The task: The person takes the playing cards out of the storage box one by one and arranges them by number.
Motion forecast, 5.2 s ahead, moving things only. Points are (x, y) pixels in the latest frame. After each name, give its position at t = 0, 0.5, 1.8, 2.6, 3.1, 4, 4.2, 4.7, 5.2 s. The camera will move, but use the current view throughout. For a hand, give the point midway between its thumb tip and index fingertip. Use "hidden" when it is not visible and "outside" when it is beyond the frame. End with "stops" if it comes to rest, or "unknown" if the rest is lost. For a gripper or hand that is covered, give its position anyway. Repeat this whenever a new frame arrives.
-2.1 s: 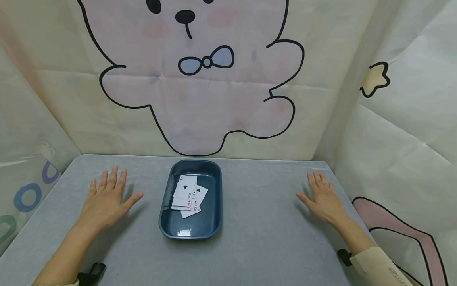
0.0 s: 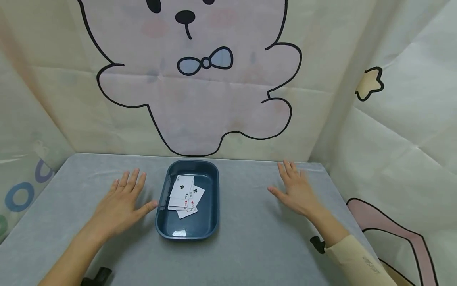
ace of clubs card: (182, 188) (182, 188) (182, 188) (182, 188) (182, 188) (180, 186) (179, 186) (181, 182) (186, 175)
left hand: (153, 188) (167, 197) (174, 214) stops

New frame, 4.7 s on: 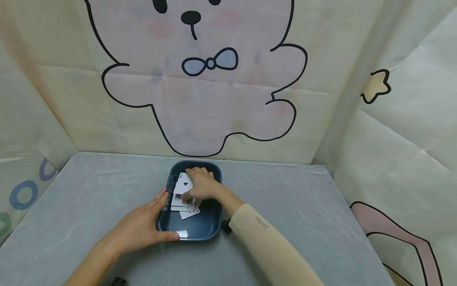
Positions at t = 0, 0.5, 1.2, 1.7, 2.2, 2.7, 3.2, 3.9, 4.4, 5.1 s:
ace of clubs card: (185, 184) (190, 176) (209, 169) (223, 170) (235, 171) (241, 177) (240, 180) (237, 179) stops
right hand: (185, 183) (190, 176) (209, 169) (224, 170) (236, 172) (243, 177) (242, 180) (240, 179) (238, 179) (234, 161)

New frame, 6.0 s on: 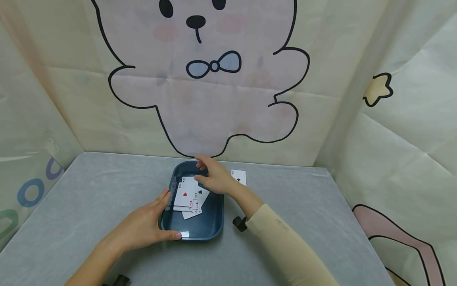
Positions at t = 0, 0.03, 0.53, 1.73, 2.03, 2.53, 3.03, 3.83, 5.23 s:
ace of hearts card: (185, 195) (185, 195) (185, 195) (184, 195) (186, 191) (192, 183) (208, 176) (236, 170) (256, 182)
right hand: (197, 168) (195, 169) (182, 185) (184, 195) (185, 190) (191, 183) (207, 176) (236, 171) (257, 182)

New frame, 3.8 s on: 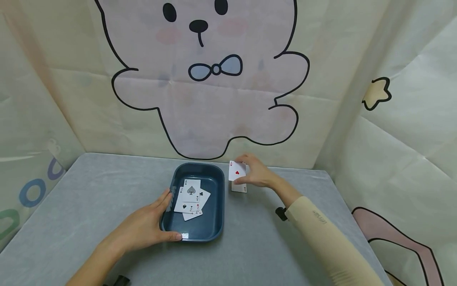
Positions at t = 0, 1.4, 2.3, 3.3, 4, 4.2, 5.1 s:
ace of hearts card: (237, 172) (256, 183) stops
right hand: (236, 172) (257, 184) (256, 174) (219, 170) (189, 182) (186, 186) (188, 191)

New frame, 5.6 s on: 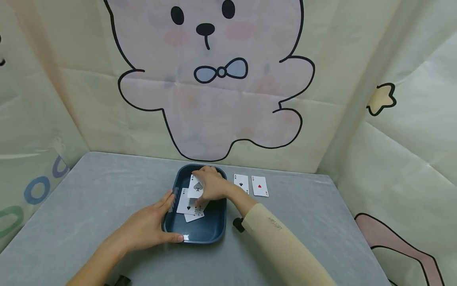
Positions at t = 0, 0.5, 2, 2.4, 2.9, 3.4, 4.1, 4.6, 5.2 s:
ace of spades card: (196, 187) (208, 180) (263, 171) (273, 175) (277, 182) (274, 186) stops
right hand: (195, 188) (207, 183) (263, 173) (274, 176) (279, 184) (277, 186) (277, 184) (270, 174) (247, 173)

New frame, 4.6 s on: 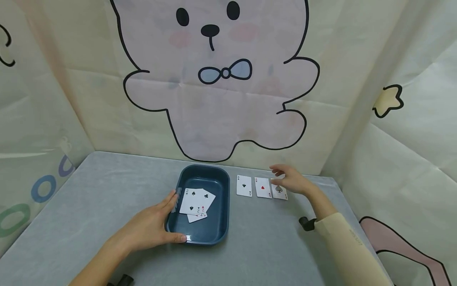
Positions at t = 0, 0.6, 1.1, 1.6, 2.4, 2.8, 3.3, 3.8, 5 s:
two of spades card: (192, 201) (192, 201) (192, 201) (192, 201) (190, 202) (190, 202) (190, 201) (191, 199) (209, 192)
right hand: (273, 175) (251, 174) (222, 176) (197, 180) (190, 203) (190, 204) (191, 202) (191, 200) (207, 193)

